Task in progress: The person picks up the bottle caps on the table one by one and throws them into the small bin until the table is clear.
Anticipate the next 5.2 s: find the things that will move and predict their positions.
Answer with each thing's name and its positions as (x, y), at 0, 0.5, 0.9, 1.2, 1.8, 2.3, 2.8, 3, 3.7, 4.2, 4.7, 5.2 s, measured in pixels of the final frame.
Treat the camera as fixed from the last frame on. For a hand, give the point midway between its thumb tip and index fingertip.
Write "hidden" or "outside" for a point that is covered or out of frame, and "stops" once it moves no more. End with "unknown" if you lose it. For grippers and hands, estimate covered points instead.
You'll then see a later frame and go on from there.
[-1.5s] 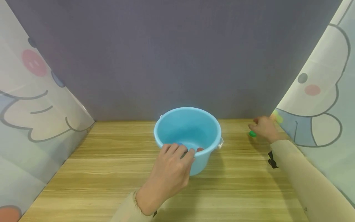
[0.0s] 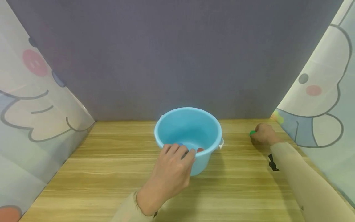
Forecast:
green bottle cap: (252, 133) (252, 132) (250, 131) (248, 131) (246, 130) (242, 129) (237, 129) (235, 128) (231, 127) (228, 127) (228, 126) (228, 124)
right hand: (258, 138) (255, 134) (253, 132) (251, 132) (248, 131) (244, 129) (239, 128) (237, 128) (233, 127) (230, 127) (229, 126) (230, 123)

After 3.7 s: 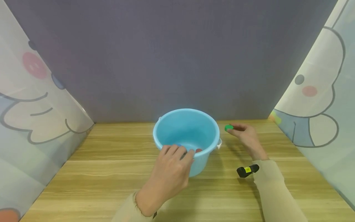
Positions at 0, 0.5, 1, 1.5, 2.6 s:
green bottle cap: (229, 128) (226, 127) (226, 127) (226, 124) (227, 121)
right hand: (231, 127) (228, 128) (227, 126) (228, 124) (228, 120)

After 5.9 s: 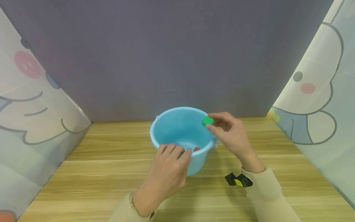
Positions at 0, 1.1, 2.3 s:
green bottle cap: (207, 121) (198, 126) (190, 148)
right hand: (209, 124) (199, 128) (200, 127)

